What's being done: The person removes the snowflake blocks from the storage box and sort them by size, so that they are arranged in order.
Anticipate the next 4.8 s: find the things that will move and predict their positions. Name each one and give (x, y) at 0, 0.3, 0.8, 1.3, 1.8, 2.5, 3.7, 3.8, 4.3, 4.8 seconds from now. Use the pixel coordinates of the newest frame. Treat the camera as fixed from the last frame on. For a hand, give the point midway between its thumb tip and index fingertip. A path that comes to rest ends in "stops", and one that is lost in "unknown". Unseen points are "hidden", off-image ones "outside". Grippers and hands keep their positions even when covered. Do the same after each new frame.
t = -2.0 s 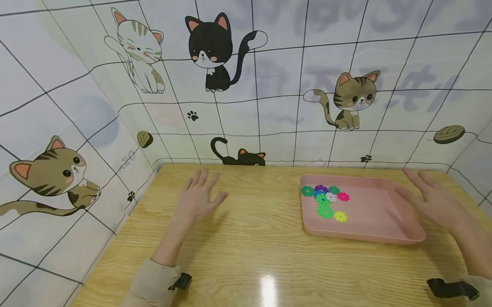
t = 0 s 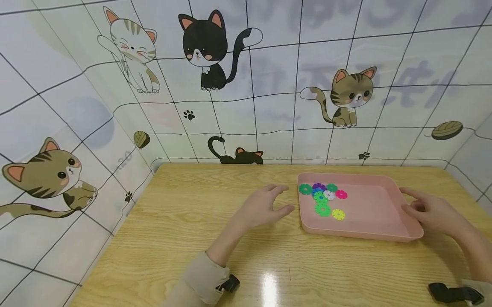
small yellow snowflake block: (338, 214) (338, 214) (338, 214) (338, 214) (334, 213) (335, 207) (302, 176) (298, 175) (285, 179) (281, 188)
left hand: (295, 197) (306, 201) (325, 207) (337, 209) (337, 211) (340, 210) (306, 173) (302, 172) (286, 179) (282, 186)

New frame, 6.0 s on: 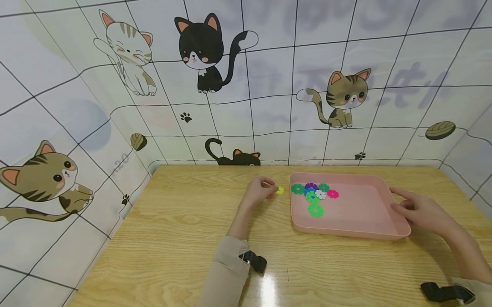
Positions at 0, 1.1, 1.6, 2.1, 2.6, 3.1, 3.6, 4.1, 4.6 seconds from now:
small white snowflake block: (321, 194) (321, 194) (321, 194) (320, 194) (323, 198) (326, 194) (320, 182) (303, 178) (280, 179)
left hand: (279, 187) (316, 185) (326, 192) (326, 192) (328, 199) (329, 194) (322, 181) (304, 177) (283, 177)

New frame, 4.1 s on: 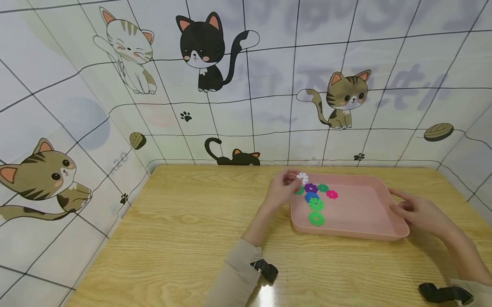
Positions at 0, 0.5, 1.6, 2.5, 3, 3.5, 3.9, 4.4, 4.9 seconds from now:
small white snowflake block: (303, 178) (280, 179) (261, 190) (268, 191) stops
left hand: (305, 177) (284, 177) (263, 188) (267, 188) (271, 182) (286, 181) (307, 185) (328, 191) (337, 197)

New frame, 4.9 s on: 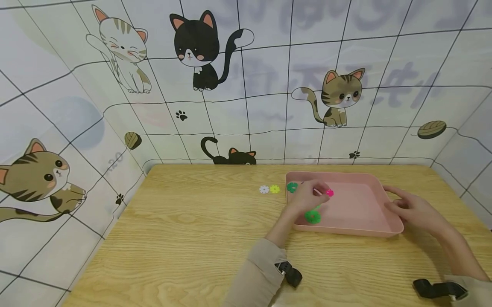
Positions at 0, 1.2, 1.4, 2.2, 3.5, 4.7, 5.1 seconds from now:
small magenta snowflake block: (329, 193) (326, 198) (326, 197) (329, 192) (270, 177) (255, 189) (256, 190)
left hand: (333, 195) (334, 199) (334, 200) (335, 192) (273, 176) (255, 187) (255, 187)

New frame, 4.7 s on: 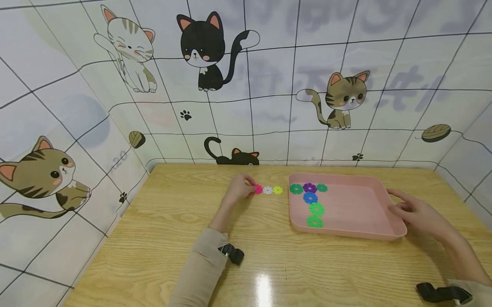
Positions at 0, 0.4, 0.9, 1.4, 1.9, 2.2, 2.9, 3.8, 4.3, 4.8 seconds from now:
small teal snowflake block: (322, 188) (322, 188) (322, 188) (322, 188) (322, 188) (322, 188) (322, 188) (325, 198) (325, 201) (329, 197)
left hand: (258, 188) (258, 188) (263, 183) (279, 180) (301, 182) (316, 187) (328, 188) (330, 195) (331, 202) (333, 197)

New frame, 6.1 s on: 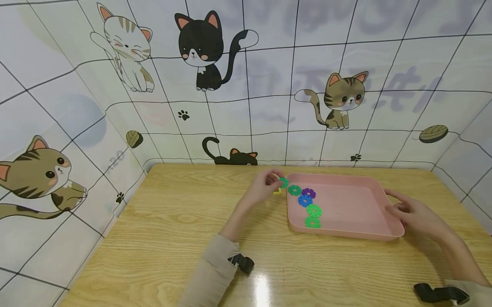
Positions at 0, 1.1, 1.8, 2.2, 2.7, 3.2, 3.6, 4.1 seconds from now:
small teal snowflake block: (284, 182) (245, 189) stops
left hand: (286, 181) (247, 186) (247, 188) (247, 188) (262, 184) (290, 190) (311, 197) (324, 205)

